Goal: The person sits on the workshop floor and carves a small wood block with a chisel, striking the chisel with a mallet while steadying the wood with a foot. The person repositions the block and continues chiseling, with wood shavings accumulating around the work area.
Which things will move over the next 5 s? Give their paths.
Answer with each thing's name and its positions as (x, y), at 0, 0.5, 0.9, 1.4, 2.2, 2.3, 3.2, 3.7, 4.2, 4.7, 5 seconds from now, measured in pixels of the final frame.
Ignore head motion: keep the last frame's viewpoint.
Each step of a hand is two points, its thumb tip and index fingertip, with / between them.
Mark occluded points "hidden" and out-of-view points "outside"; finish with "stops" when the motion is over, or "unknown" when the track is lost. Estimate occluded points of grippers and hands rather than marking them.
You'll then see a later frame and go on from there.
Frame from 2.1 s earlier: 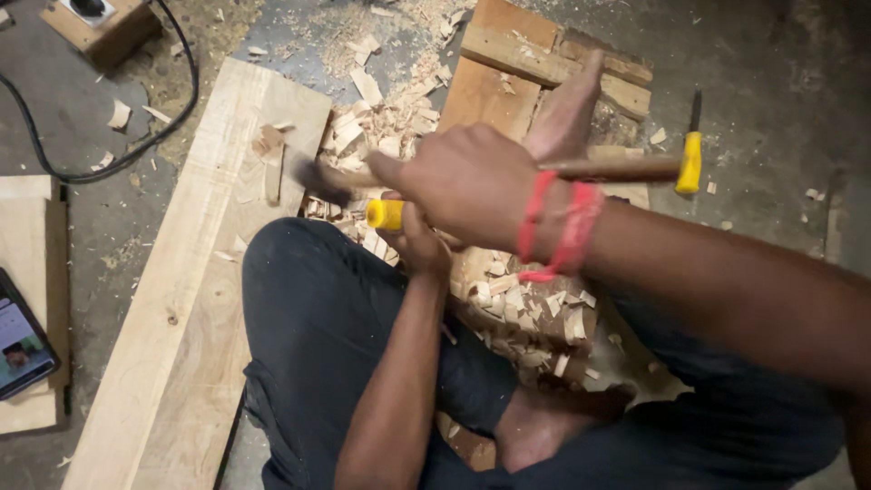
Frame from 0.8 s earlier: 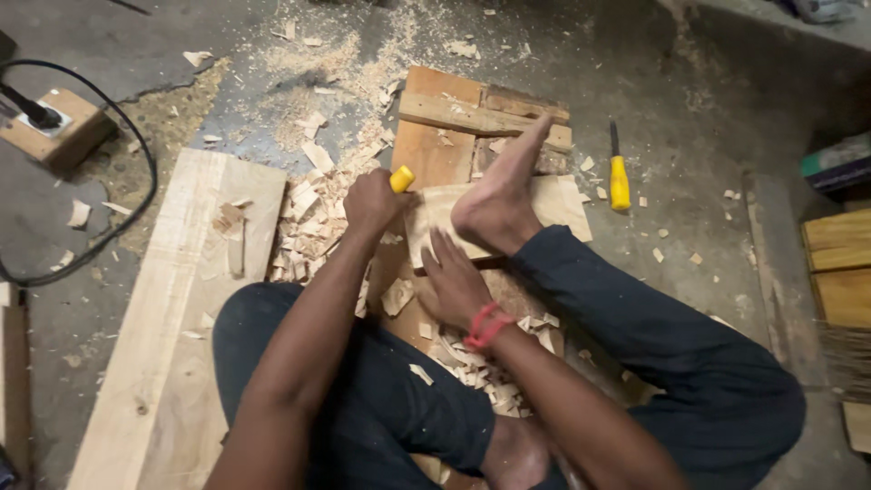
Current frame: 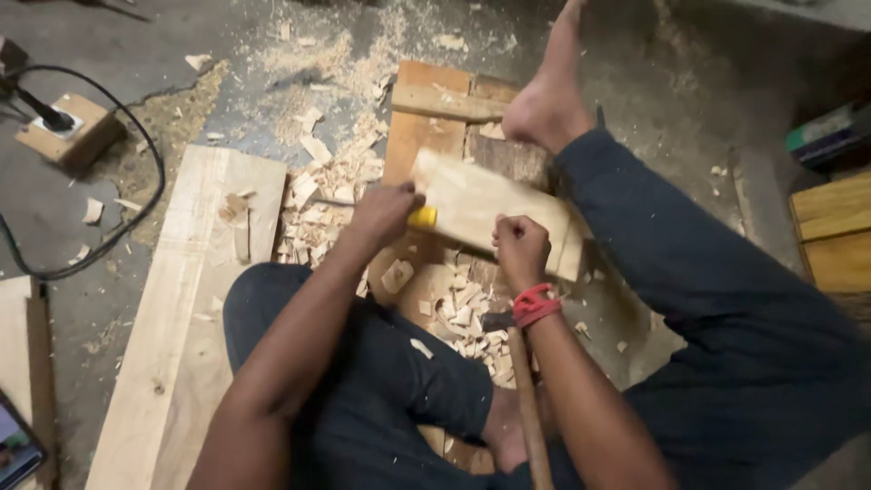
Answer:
yellow-handled wide chisel: (412, 215) (410, 225) (391, 201) (365, 183) (362, 176) (359, 176) (420, 256) (322, 172) (298, 170) (310, 172) (323, 172)
left hand: (416, 216)/(425, 198) (409, 253)/(407, 235) (401, 223)/(391, 205) (379, 203)/(367, 183) (377, 189)/(363, 176) (372, 191)/(357, 178) (423, 275)/(427, 255) (356, 170)/(351, 172) (327, 169)/(320, 156) (341, 175)/(335, 168) (353, 173)/(345, 175)
right hand: (497, 211)/(496, 224) (488, 244)/(479, 197) (483, 264)/(481, 221) (489, 272)/(485, 189) (485, 272)/(473, 193) (486, 273)/(475, 195) (476, 284)/(471, 205) (467, 289)/(475, 215) stops

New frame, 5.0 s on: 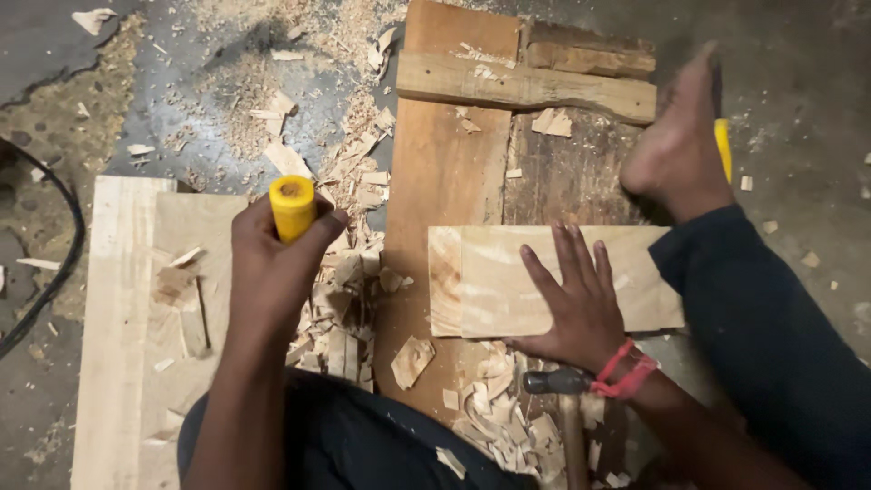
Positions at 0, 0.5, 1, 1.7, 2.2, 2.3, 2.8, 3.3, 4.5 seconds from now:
yellow-handled wide chisel: (295, 220) (335, 208) (388, 179) (426, 190) (426, 190) (426, 191) (427, 184) (443, 177) (448, 180)
ball-peen hammer with wooden handle: (572, 429) (572, 429) (577, 482) (571, 447) (570, 446) (570, 446) (559, 429) (546, 405) (528, 165)
left hand: (342, 217)/(330, 218) (398, 206)/(380, 203) (452, 170)/(425, 181) (486, 180)/(459, 195) (485, 180)/(459, 197) (484, 179)/(460, 196) (485, 175)/(461, 191) (499, 172)/(473, 185) (498, 178)/(481, 179)
right hand: (510, 341)/(525, 247) (509, 304)/(520, 234) (490, 253)/(545, 158) (515, 260)/(612, 118) (512, 252)/(606, 116) (513, 259)/(608, 118) (523, 352)/(571, 307) (531, 403)/(537, 388) (531, 213)/(563, 185)

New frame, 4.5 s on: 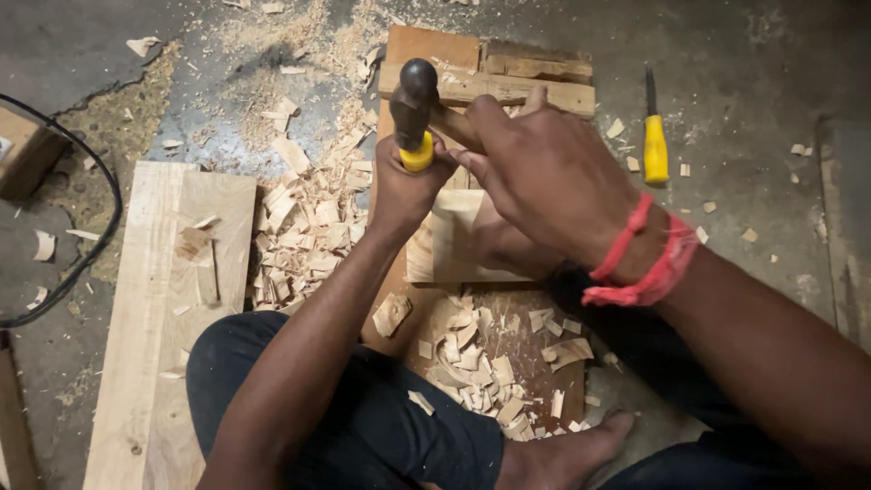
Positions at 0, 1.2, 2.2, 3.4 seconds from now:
yellow-handled wide chisel: (416, 157) (425, 153) (429, 156) (427, 171)
ball-peen hammer with wooden handle: (470, 133) (540, 169) (528, 149) (513, 130)
left hand: (456, 154)/(443, 156) (467, 160)/(450, 168) (464, 164)/(452, 167) (460, 181)/(448, 185)
right hand: (465, 159)/(487, 137) (524, 192)/(541, 169) (524, 177)/(535, 146) (490, 151)/(510, 129)

